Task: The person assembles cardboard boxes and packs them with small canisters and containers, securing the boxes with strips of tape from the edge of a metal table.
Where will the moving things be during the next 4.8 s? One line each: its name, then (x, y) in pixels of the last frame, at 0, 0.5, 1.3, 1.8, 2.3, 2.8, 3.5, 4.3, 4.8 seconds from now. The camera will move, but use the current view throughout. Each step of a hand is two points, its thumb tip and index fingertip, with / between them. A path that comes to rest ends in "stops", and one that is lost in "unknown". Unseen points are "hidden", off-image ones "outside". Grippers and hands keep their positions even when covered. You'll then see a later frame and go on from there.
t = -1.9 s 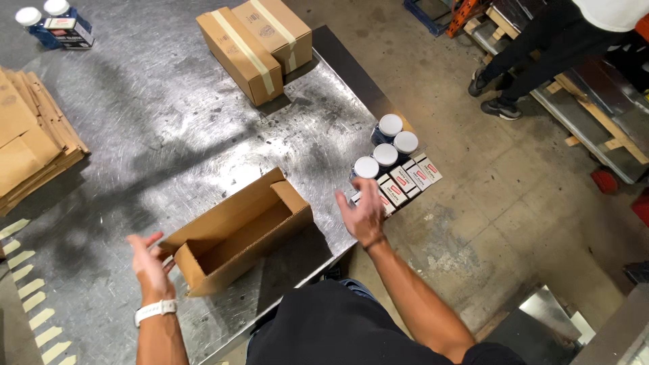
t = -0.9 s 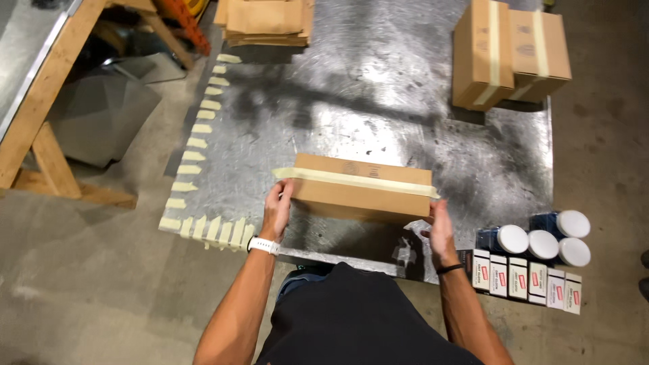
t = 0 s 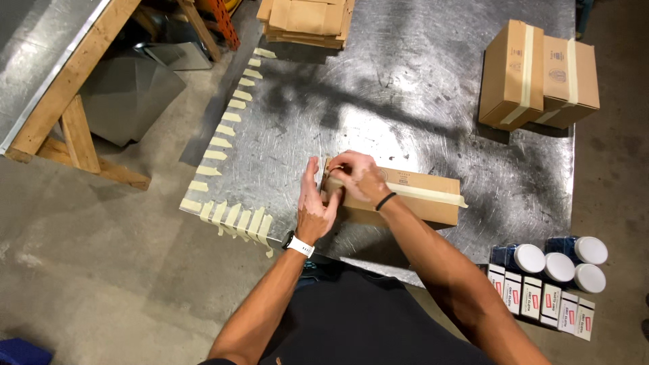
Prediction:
long brown cardboard box: (393, 197) (387, 196) (376, 194) (400, 181) (400, 181) (400, 181) (400, 181) (394, 188) (381, 186)
strip of masking tape: (406, 191) (436, 196) (572, 311) (282, 297) (276, 247) (275, 237) (273, 232) (271, 224) (271, 224)
left hand: (337, 190)/(313, 159) (340, 190)/(333, 167) (390, 237)/(370, 191) (292, 295)/(295, 289) (274, 257)/(278, 256) (272, 248)/(276, 250) (265, 278)/(272, 294) (251, 269)/(250, 281) (360, 147)/(346, 145)
right hand: (333, 172)/(331, 170) (487, 194)/(486, 190) (528, 279)/(536, 285) (293, 279)/(296, 281) (284, 227)/(287, 222) (284, 220)/(288, 214) (276, 233)/(299, 223) (404, 219)/(407, 227) (422, 205)/(465, 201)

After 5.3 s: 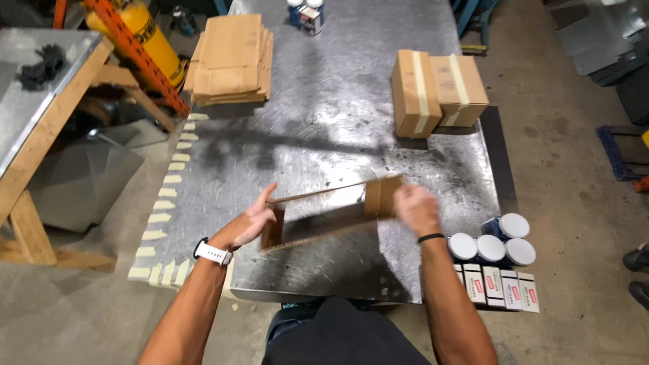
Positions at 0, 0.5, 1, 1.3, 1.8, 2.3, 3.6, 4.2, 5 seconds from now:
long brown cardboard box: (330, 213) (342, 219) (331, 173) (276, 116) (228, 64) (229, 79) stops
long brown cardboard box: (416, 93) (416, 93) (416, 93) (416, 93) (416, 93) (412, 92) (345, 236) (350, 242) (332, 229)
strip of masking tape: (421, 87) (421, 87) (421, 87) (421, 87) (421, 87) (414, 78) (334, 231) (345, 236) (325, 224)
left hand: (279, 217)/(277, 186) (340, 284)/(341, 263) (297, 233)/(299, 265) (258, 174)/(258, 167) (221, 89)/(230, 100) (319, 253)/(316, 259) (279, 246)/(279, 238) (273, 251)/(280, 244) (248, 202)/(250, 206)
right hand: (403, 191)/(408, 198) (391, 228)/(397, 232) (329, 216)/(331, 209) (304, 175)/(313, 163) (356, 185)/(366, 180) (399, 123)/(443, 97) (383, 252)/(380, 201) (291, 277)/(286, 216) (257, 217)/(259, 194)

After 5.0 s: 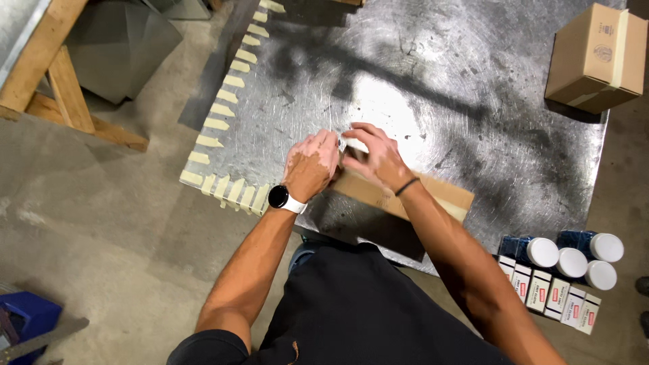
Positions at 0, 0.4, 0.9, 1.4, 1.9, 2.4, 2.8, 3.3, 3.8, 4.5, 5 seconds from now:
long brown cardboard box: (404, 193) (410, 191) (392, 183) (390, 174) (411, 183) (411, 183) (411, 183) (411, 183) (411, 183) (411, 183) (404, 186)
strip of masking tape: (411, 193) (428, 192) (563, 222) outside (345, 268) (301, 224) (302, 216) (301, 214) (295, 219) (296, 209) (296, 209)
left hand: (336, 145)/(334, 149) (354, 177)/(360, 154) (356, 170)/(356, 148) (356, 165)/(357, 143) (346, 287)/(343, 284) (298, 235)/(301, 238) (295, 231)/(300, 234) (291, 230)/(295, 232) (295, 250)/(288, 247) (271, 281)/(265, 282) (357, 165)/(360, 127)
right hand: (338, 163)/(343, 135) (361, 147)/(360, 141) outside outside (352, 265)/(355, 249) (301, 213)/(305, 212) (307, 200)/(311, 195) (306, 201)/(314, 196) (289, 208)/(323, 202) (319, 211)/(329, 224) (429, 226)/(441, 209)

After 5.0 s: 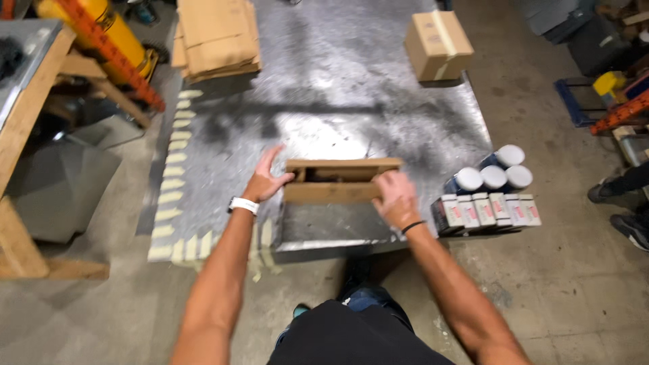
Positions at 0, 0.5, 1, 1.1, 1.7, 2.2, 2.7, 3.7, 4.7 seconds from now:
long brown cardboard box: (342, 180) (336, 172) (340, 175) (342, 175) (325, 182) (323, 176) (334, 170) (345, 161) (341, 164)
blue jar with white lid: hidden (329, 180) (321, 186) (319, 189) (415, 119) (471, 163) (477, 162) stops
left hand: (293, 175)/(283, 145) (296, 142)/(294, 156) (303, 143)/(298, 161) (306, 141)/(298, 160) (297, 145)/(287, 157) (301, 139)/(296, 150) (273, 114)/(288, 144) (294, 155)/(293, 138) (307, 144)/(302, 147)
right hand: (374, 200)/(375, 181) (374, 192)/(371, 187) (332, 198)/(337, 187) (323, 201)/(335, 187) (414, 125)/(442, 98) (463, 163)/(478, 152) (411, 130)/(409, 156) (369, 147)/(390, 120) (363, 153)/(375, 131)

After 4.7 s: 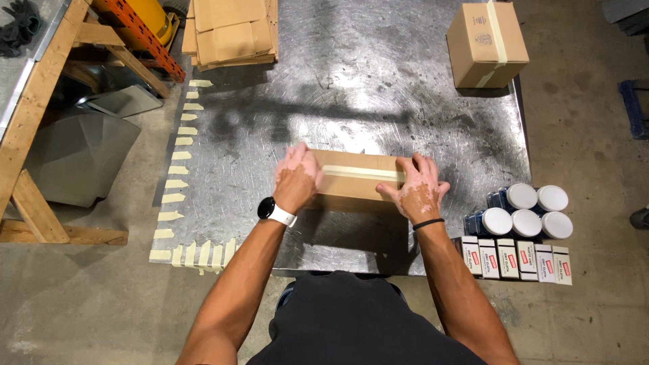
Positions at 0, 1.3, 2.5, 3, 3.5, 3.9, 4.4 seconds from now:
long brown cardboard box: (357, 180) (357, 181) (380, 167) (380, 167) (380, 167) (373, 171) (361, 176)
strip of masking tape: (359, 173) (503, 180) (286, 262) (285, 265) (284, 271) (281, 265) (281, 265)
left hand: (318, 170)/(313, 171) (406, 220)/(377, 168) (282, 272)/(286, 274) (287, 275)/(287, 278) (271, 357)/outside (259, 318)/(265, 325) (337, 155)/(323, 149)
right hand: (380, 187)/(397, 162) (491, 181)/(493, 161) (284, 252)/(289, 247) (276, 257)/(295, 245) (280, 244)/(297, 230) (346, 217)/(369, 208) (412, 212)/(412, 211)

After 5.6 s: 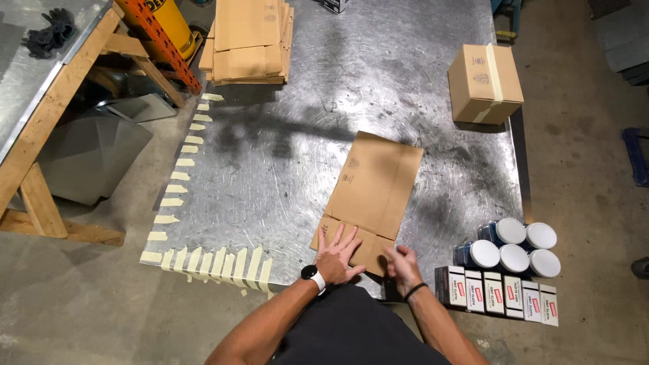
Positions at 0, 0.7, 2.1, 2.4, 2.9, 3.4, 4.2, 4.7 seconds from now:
long brown cardboard box: (368, 201) (314, 98) (241, 50) stops
short brown cardboard box: (485, 83) (485, 83) (485, 93) (484, 89) (392, 146) (356, 230) (356, 221) (342, 212)
strip of masking tape: (494, 73) (494, 73) (498, 69) (500, 65) (400, 123) (346, 220) (350, 218) (357, 220)
left hand: (366, 267)/(361, 240) (295, 143)/(293, 138) unknown
right hand: (384, 245)/(398, 247) (376, 193)/(375, 190) (466, 102)/(515, 90) (471, 88)/(519, 90) (415, 166)/(428, 125) (380, 273)/(378, 211) (375, 269)/(375, 209) (358, 235)/(359, 229)

